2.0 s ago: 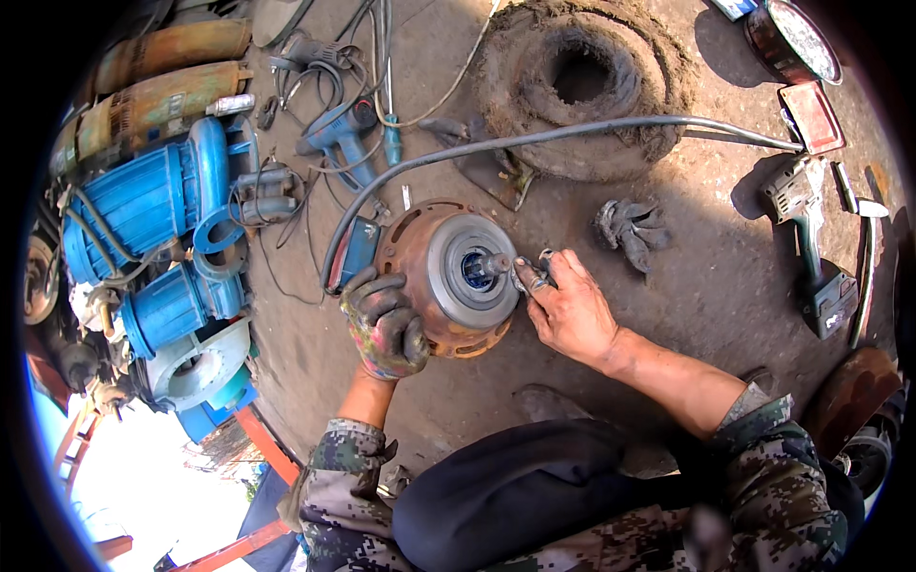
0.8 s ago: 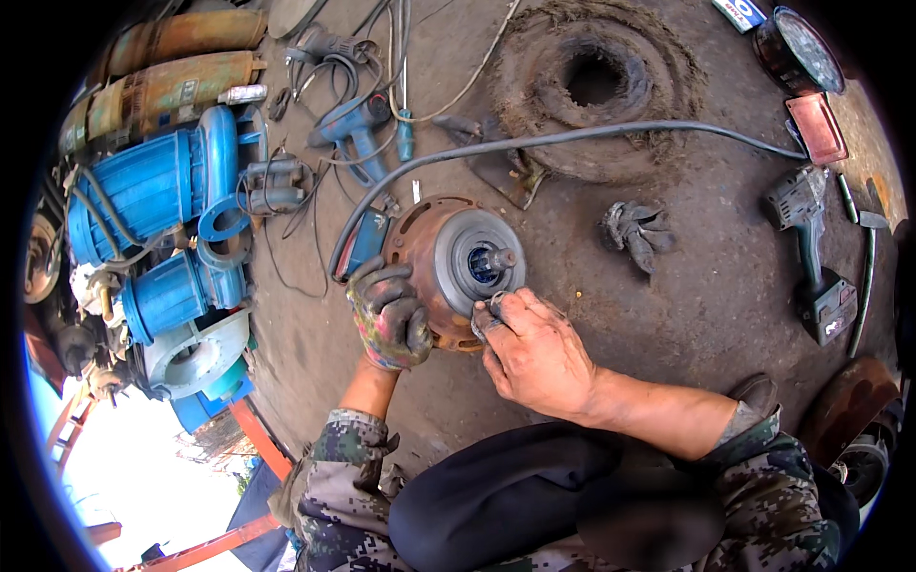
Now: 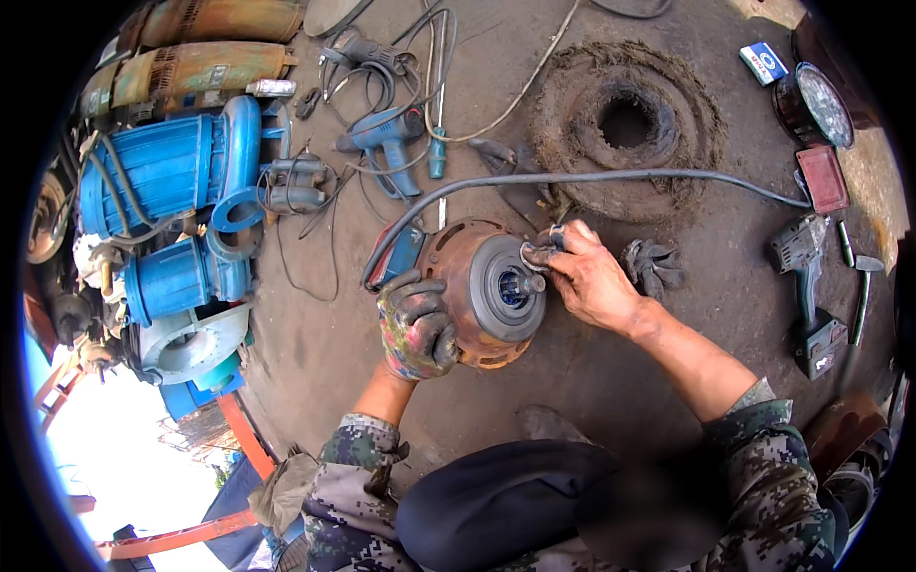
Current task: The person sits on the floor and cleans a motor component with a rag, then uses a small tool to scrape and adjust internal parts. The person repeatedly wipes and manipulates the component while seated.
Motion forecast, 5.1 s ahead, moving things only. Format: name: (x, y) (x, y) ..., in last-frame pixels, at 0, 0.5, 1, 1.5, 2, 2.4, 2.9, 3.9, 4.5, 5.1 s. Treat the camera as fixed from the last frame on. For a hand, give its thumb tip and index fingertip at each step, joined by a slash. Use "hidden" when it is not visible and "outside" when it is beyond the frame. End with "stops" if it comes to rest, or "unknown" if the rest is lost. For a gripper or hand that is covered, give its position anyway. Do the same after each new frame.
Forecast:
rusty electric pump motor with terminal box and cable: (469, 292) (470, 288) (484, 285) (489, 291) (467, 299) (487, 288) (498, 297) (475, 290) stops
dirty grey rag: (541, 250) (564, 310) (682, 303) (663, 322) (671, 330) (681, 332) stops
round pale metal impeller with vanes: hidden hidden hidden hidden hidden hidden hidden hidden (679, 205) (581, 232)
left hand: (449, 321)/(445, 322) (469, 321)/(463, 313) (475, 311)/(470, 309) (500, 324)/(493, 318) (519, 334)/(518, 316) (523, 346)/(530, 323) (510, 371)/(506, 352) (513, 340)/(503, 323) (511, 316)/(504, 307) (508, 313)/(502, 305)
right hand: (553, 276)/(527, 257) (566, 345)/(551, 319) (689, 363)/(691, 328) (675, 356)/(666, 323) (614, 400)/(619, 360) (677, 279)/(678, 236) unknown

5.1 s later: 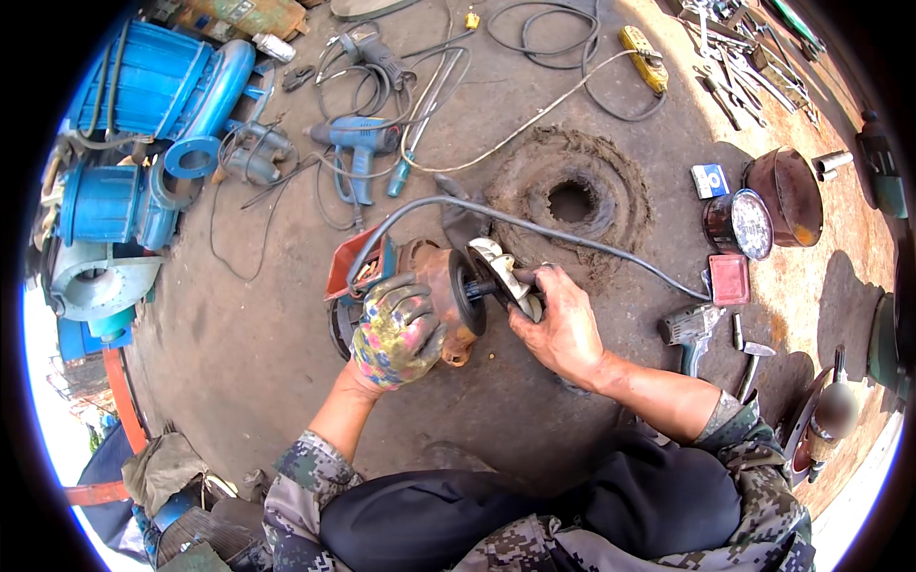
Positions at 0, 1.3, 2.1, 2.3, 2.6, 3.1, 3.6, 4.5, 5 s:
round pale metal impeller with vanes: (504, 279) (475, 297) (459, 297) (456, 297) (451, 300) (452, 296) (456, 297) (477, 293) (481, 295)
dark flanged shaft nut: hidden hidden hidden hidden hidden (762, 195) (763, 210) (534, 285) (506, 285)
rusty strainer bucket with perforated bottom: (784, 197) (784, 197) (784, 197) (784, 197) (784, 197) (786, 207) (790, 226) stops
left hand: (437, 331)/(435, 323) (438, 334)/(438, 326) (423, 333)/(424, 332) (418, 335)/(418, 332) (409, 338)/(408, 333) (405, 332)/(400, 327) (410, 332)/(405, 321) (441, 335)/(440, 328) (442, 337)/(442, 326)
right hand: (516, 310)/(525, 278) (460, 297)/(483, 273) (523, 363)/(519, 331) (611, 317)/(609, 286) (754, 249)/(766, 227) (772, 263)/(775, 252) (762, 213)/(767, 214) (523, 294)/(527, 286) (514, 302)/(505, 273)

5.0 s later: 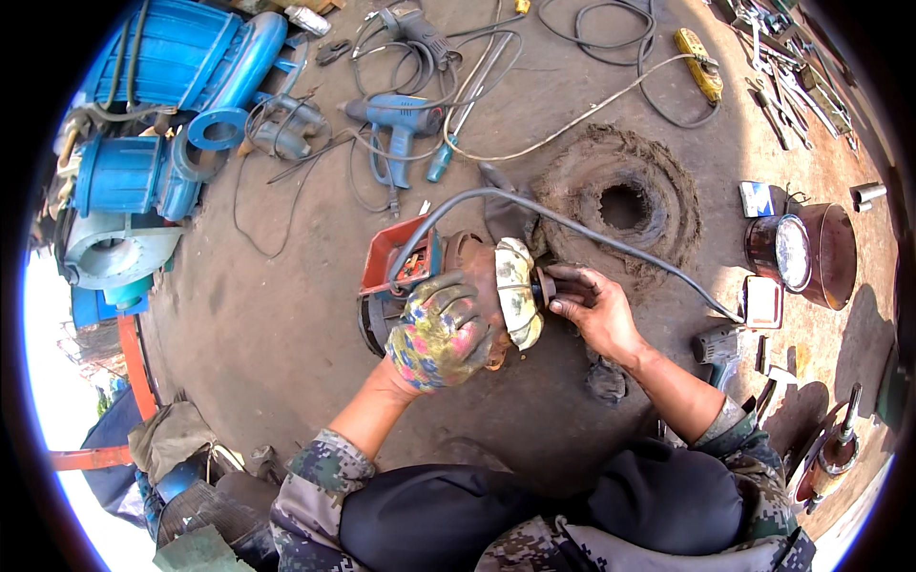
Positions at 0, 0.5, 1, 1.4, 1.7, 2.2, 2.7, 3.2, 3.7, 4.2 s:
round pale metal impeller with vanes: (518, 293) (513, 293) (510, 313) stops
dark flanged shaft nut: (547, 287) (541, 288) (538, 318) (535, 317) stops
left hand: (478, 338)/(479, 328) (469, 336)/(469, 329) (452, 351)/(457, 345) (451, 341)/(453, 341) stops
right hand: (553, 305)/(547, 274) (550, 300)/(543, 276) (541, 334)/(541, 306) (540, 335)/(541, 305) (538, 335)/(539, 305) (541, 331)/(543, 307) (531, 335)/(542, 301) (530, 327)/(545, 309) (534, 330)/(544, 307) (537, 306)/(542, 326)

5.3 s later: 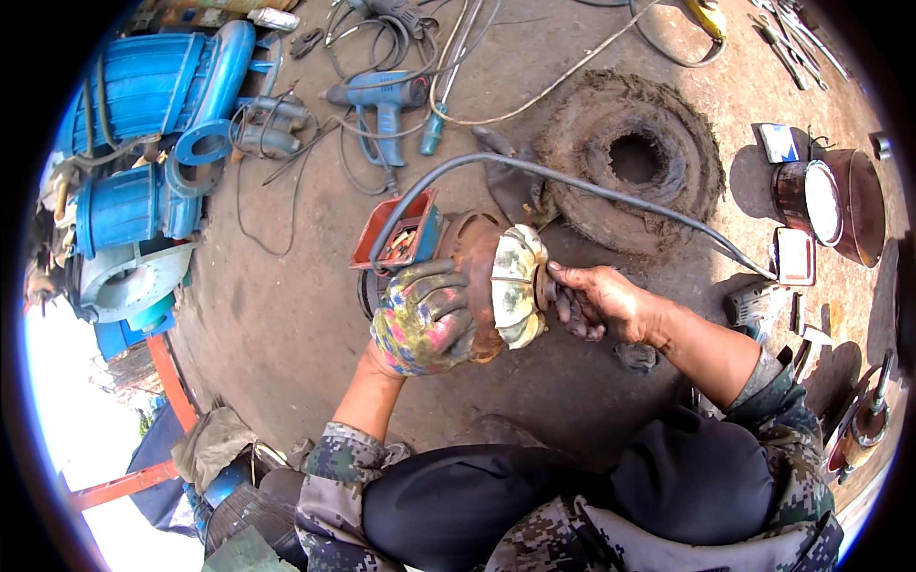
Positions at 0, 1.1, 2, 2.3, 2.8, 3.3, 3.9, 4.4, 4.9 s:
rusty electric pump motor with terminal box and cable: (439, 280) (437, 283) (459, 269) (453, 268) (453, 268) (453, 270) (453, 277) (489, 290) (478, 301)
round pale metal impeller with vanes: (518, 286) (516, 288) (524, 291) (517, 291) (521, 290) (521, 291) (546, 287) (580, 292) (564, 299)
left hand: (463, 321)/(463, 321) (476, 333)/(503, 305) (476, 332)/(501, 308) (468, 331)/(495, 308) (472, 329)/(498, 303) (470, 330)/(497, 304) (499, 340)/(515, 314) (511, 331)/(528, 298) (489, 378)/(497, 341)
right hand: (550, 269)/(558, 305) (545, 299)/(566, 276) (544, 300)/(562, 282) (537, 291)/(548, 285) (543, 277)/(557, 302) (542, 280)/(556, 295) (585, 232)/(558, 239) (573, 234)/(563, 253) (578, 243)/(565, 260)

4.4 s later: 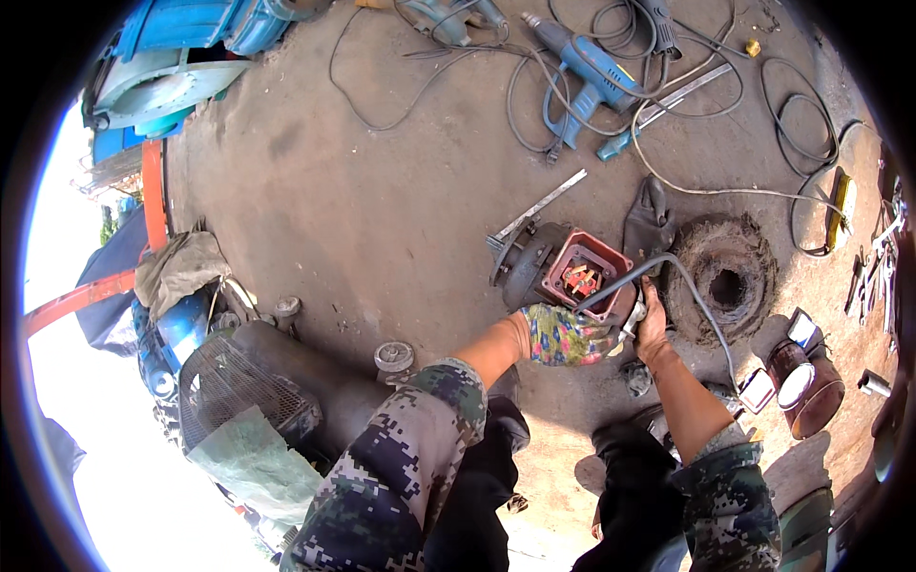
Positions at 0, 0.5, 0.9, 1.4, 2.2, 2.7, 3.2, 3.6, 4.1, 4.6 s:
rusty electric pump motor with terminal box and cable: (567, 277) (565, 291) (558, 290) (547, 293) (558, 396) (533, 376) (528, 363) (540, 367) (551, 366) (539, 365)
round pale metal impeller with vanes: (630, 323) (627, 332) (625, 327) (577, 361) (543, 445) (506, 426) (499, 408) (517, 412) (534, 413) (517, 415)
dark flanged shaft nut: hidden hidden hidden hidden hidden (490, 446) (485, 430) (500, 435) (516, 438) (502, 438)
left hand: (576, 326)/(599, 309) (573, 372)/(593, 353) (506, 306)/(485, 286) (504, 239)/(504, 242) (520, 379)/(522, 370) (494, 368)/(493, 359) (492, 346)/(497, 346) (505, 354)/(510, 348) (508, 359)/(513, 358) (501, 353)/(516, 356)
right hand: (647, 279)/(626, 278) (646, 288)/(626, 285) (644, 274)/(620, 278) (616, 330)/(599, 324) (595, 447)/(574, 446) (590, 396)/(578, 400) (577, 374)/(561, 388) (588, 370)/(572, 386) (603, 366)/(586, 384) (591, 368)/(576, 391)

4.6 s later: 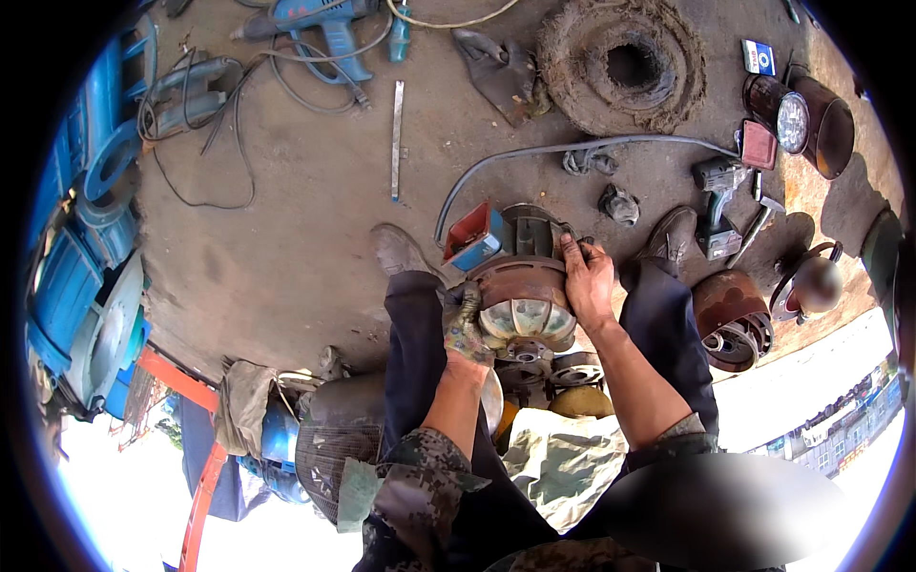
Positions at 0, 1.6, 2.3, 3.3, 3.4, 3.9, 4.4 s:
rusty electric pump motor with terminal box and cable: (514, 266) (523, 258) (528, 262) (543, 263) stops
round pale metal impeller with vanes: (525, 323) (524, 313) (538, 309) (559, 311) (555, 310) stops
dark flanged shaft nut: (525, 352) (527, 343) (534, 342) (555, 343) (550, 343) stops
left hand: (471, 283)/(488, 273) (473, 277)/(482, 274) (480, 273)/(486, 271) (500, 278)/(499, 280) (497, 278)/(496, 279) (488, 281)/(493, 280) (490, 283)/(495, 284)
right hand: (563, 235)/(569, 261) (547, 358)/(517, 348) (538, 363)/(549, 352) (570, 343)/(540, 352) (566, 343)/(542, 358) (557, 361)/(566, 354) (565, 338)/(532, 366)

